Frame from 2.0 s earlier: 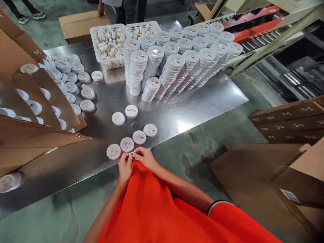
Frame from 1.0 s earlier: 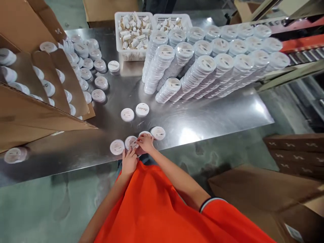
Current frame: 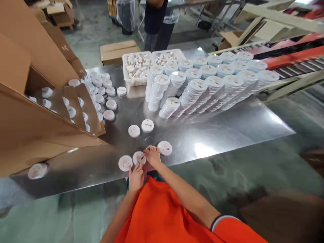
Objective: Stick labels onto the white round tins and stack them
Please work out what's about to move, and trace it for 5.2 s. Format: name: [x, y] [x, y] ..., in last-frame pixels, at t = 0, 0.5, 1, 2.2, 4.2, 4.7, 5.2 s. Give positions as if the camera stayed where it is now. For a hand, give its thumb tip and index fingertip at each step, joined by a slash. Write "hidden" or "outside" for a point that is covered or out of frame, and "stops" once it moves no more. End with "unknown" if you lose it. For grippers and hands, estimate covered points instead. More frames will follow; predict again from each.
strip of sticker labels: hidden [135, 170] [134, 170] hidden [130, 176] [130, 179] [131, 181]
left hand: [142, 174]/[146, 176] [135, 167]/[137, 169] [134, 169]/[134, 174] [127, 176]/[130, 176] [127, 174]/[127, 176] [120, 156]/[117, 158] [141, 185]/[133, 179]
right hand: [144, 153]/[144, 153] [135, 169]/[136, 168] [132, 172]/[134, 172] [129, 161]/[130, 162] [158, 142]/[157, 136] [148, 134]/[143, 124] [167, 156]/[163, 149]

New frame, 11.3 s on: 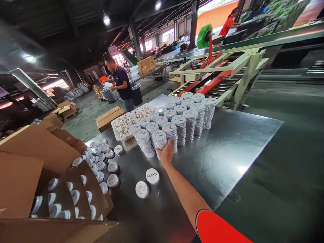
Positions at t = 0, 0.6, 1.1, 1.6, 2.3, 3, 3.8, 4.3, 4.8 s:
white round tin: [142, 190] [142, 190] [140, 190] [146, 223] [142, 236] outside outside outside outside
white round tin: [152, 176] [151, 178] [152, 178] [159, 208] [158, 221] [151, 226] [149, 234] stops
white round tin: [113, 181] [113, 181] [113, 181] [113, 181] [113, 181] [113, 181] [113, 181] [113, 181] [123, 185]
white round tin: [113, 167] [113, 167] [113, 167] [113, 167] [113, 167] [113, 167] [113, 167] [113, 167] [122, 170]
right hand: [158, 145]/[170, 141] [151, 183]/[147, 171] [148, 199]/[141, 183] [153, 232]/[144, 217] [158, 220]/[157, 219] [158, 233]/[150, 219] outside/[146, 238] [125, 195]/[117, 184] [123, 187]/[121, 177]

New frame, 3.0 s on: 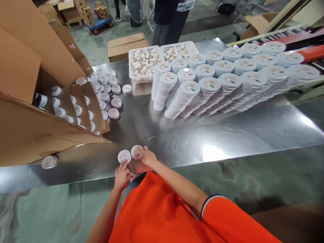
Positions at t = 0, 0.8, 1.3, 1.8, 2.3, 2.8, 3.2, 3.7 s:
white round tin: [114, 113] [114, 113] [114, 113] [124, 120] [147, 153] stops
white round tin: [116, 103] [116, 103] [116, 103] [126, 108] [155, 140] [168, 142] [159, 150] [158, 149]
strip of sticker labels: [132, 178] hidden hidden hidden [134, 171] [142, 168] [150, 169] [152, 168]
left hand: [129, 175]/[129, 178] [126, 175]/[127, 178] [132, 171]/[135, 171] [134, 170]/[135, 169] [129, 167]/[128, 172] [136, 166]/[135, 171] [145, 167]/[145, 170] [148, 164]/[148, 167]
right hand: [141, 157]/[138, 148] [135, 163]/[130, 155] [122, 127]/[118, 117] [122, 121]/[123, 114] [144, 154]/[147, 144] [165, 154]/[163, 144] [158, 156]/[155, 149] [156, 153]/[157, 144]

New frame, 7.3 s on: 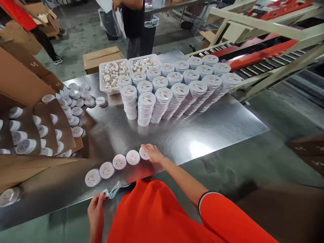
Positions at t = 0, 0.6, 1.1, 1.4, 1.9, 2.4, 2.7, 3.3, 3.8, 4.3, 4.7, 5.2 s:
strip of sticker labels: [112, 191] [132, 172] [136, 173] [140, 175] [154, 176] [151, 176] [153, 176] [136, 164] [135, 169] [135, 172] [137, 176] [141, 178]
left hand: [104, 191]/[107, 196] [132, 171]/[133, 174] [138, 172]/[137, 176] [138, 169]/[135, 181] [151, 170]/[152, 173] [148, 169]/[151, 173] [148, 169]/[150, 174] [135, 163]/[137, 162] [135, 167]/[136, 171] [135, 169]/[135, 172] [134, 171]/[136, 175] [135, 172]/[139, 174]
right hand: [152, 157]/[140, 146] [132, 172]/[132, 172] [137, 170]/[139, 172] [141, 165]/[142, 168] [151, 152]/[152, 155] [150, 153]/[150, 154] [149, 152]/[150, 151] [136, 165]/[139, 164] [136, 169]/[138, 170] [135, 169]/[136, 170] [141, 156]/[141, 159] [138, 157]/[138, 160]

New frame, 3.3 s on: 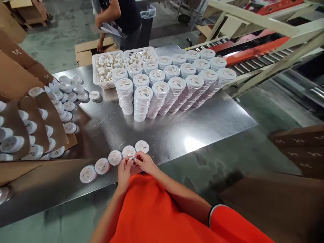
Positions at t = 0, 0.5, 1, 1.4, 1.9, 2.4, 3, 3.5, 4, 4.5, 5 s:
strip of sticker labels: [132, 159] [131, 165] [131, 168] [133, 171] [137, 173] [136, 172] [134, 169] [118, 171] [114, 178] [117, 179] [118, 177]
left hand: [130, 159]/[133, 157] [131, 163]/[132, 167] [131, 164]/[130, 167] [130, 166]/[132, 170] [131, 167]/[135, 169] [131, 167]/[135, 167] [131, 164]/[133, 166] [116, 171]/[117, 169] [112, 174]/[112, 181] [114, 173]/[116, 176] [115, 172]/[118, 175]
right hand: [132, 161]/[134, 160] [132, 165]/[134, 165] [131, 164]/[132, 165] [137, 152]/[137, 154] [134, 152]/[133, 155] [130, 155]/[133, 154] [135, 150]/[133, 149] [118, 172]/[117, 168] [115, 173]/[116, 174] [120, 157]/[119, 160] [120, 157]/[120, 160]

